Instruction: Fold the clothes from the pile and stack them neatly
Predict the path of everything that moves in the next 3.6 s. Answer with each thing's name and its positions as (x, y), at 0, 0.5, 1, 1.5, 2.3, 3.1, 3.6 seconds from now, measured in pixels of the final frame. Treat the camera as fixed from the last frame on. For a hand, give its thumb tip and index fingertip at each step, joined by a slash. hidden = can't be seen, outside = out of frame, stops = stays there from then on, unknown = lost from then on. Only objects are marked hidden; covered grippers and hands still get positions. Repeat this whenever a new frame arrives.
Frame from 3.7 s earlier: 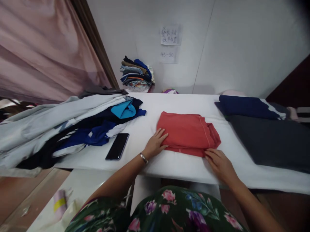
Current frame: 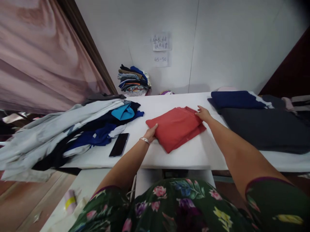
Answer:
left hand: (157, 123)/(157, 126) (155, 123)/(151, 120) (163, 120)/(160, 120) (162, 121)/(160, 120) (171, 130)/(168, 123) (154, 126)/(153, 126) (159, 125)/(157, 125)
right hand: (195, 113)/(197, 106) (190, 130)/(189, 125) (196, 123)/(198, 119) (186, 121)/(187, 113) (173, 119)/(176, 114) (206, 128)/(208, 122) (201, 128)/(200, 122)

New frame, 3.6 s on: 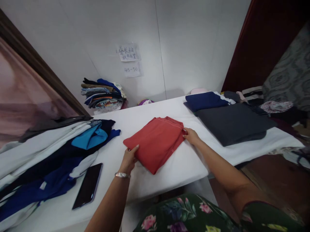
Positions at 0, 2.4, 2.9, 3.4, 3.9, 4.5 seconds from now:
red folded shirt: (155, 141) (163, 143) (183, 138) (161, 137) (161, 139) (163, 142)
right hand: (184, 135)/(182, 129) (189, 136)/(189, 120) (214, 126)/(214, 112) (184, 124)/(185, 112) (180, 125)/(182, 118) (171, 130)/(170, 123)

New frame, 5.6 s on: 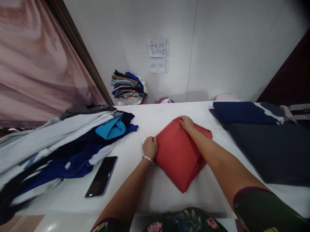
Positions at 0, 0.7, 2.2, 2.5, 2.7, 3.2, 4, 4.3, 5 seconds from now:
red folded shirt: (181, 150) (182, 150) (179, 144) (179, 145) (181, 145) (183, 148) (181, 147) stops
left hand: (155, 138)/(155, 140) (155, 139)/(156, 138) (185, 189)/(184, 170) (185, 192)/(184, 173) (185, 192)/(184, 174) (187, 195)/(185, 175) (151, 141)/(150, 143) stops
right hand: (180, 121)/(180, 120) (175, 133)/(177, 129) (212, 140)/(213, 137) (213, 140)/(211, 139) (215, 140)/(214, 136) (190, 151)/(189, 142) (189, 150)/(189, 141) (188, 150)/(189, 141) (180, 137)/(181, 128)

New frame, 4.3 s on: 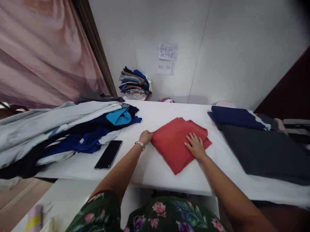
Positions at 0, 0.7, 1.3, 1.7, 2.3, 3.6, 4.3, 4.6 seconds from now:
left hand: (152, 134)/(151, 135) (152, 134)/(151, 134) (152, 130)/(150, 133) (154, 131)/(152, 136) (154, 130)/(152, 136) (176, 176)/(178, 155) (175, 167)/(177, 160) (173, 177)/(176, 163)
right hand: (185, 142)/(186, 136) (179, 130)/(180, 123) (177, 125)/(181, 122) (171, 124)/(174, 121) (193, 134)/(195, 130) (209, 134)/(213, 134) (203, 136)/(204, 136) (203, 138)/(205, 138)

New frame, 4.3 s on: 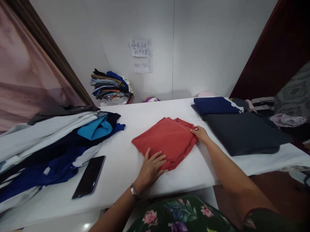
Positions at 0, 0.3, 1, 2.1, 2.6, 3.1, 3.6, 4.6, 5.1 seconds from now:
red folded shirt: (166, 140) (165, 143) (166, 144) (167, 145) (165, 144) (163, 147) stops
left hand: (167, 170)/(168, 162) (166, 182)/(168, 165) (163, 176)/(167, 168) (142, 137)/(138, 135) (135, 133)/(133, 134) (135, 134)/(132, 131) (153, 142)/(149, 135) (133, 143)/(131, 141) (139, 138)/(139, 141)

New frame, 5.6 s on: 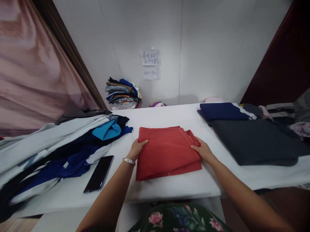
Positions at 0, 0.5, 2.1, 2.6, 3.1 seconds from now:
red folded shirt: (167, 152) (166, 153) (168, 149) (219, 134) (249, 131)
left hand: (149, 140)/(146, 140) (150, 141)/(148, 142) (151, 135)/(143, 133) (195, 123)/(191, 121) (230, 123)/(224, 125)
right hand: (190, 145)/(192, 136) (176, 137)/(177, 125) (197, 141)/(195, 126) (248, 123)/(242, 107) (262, 124)/(262, 118)

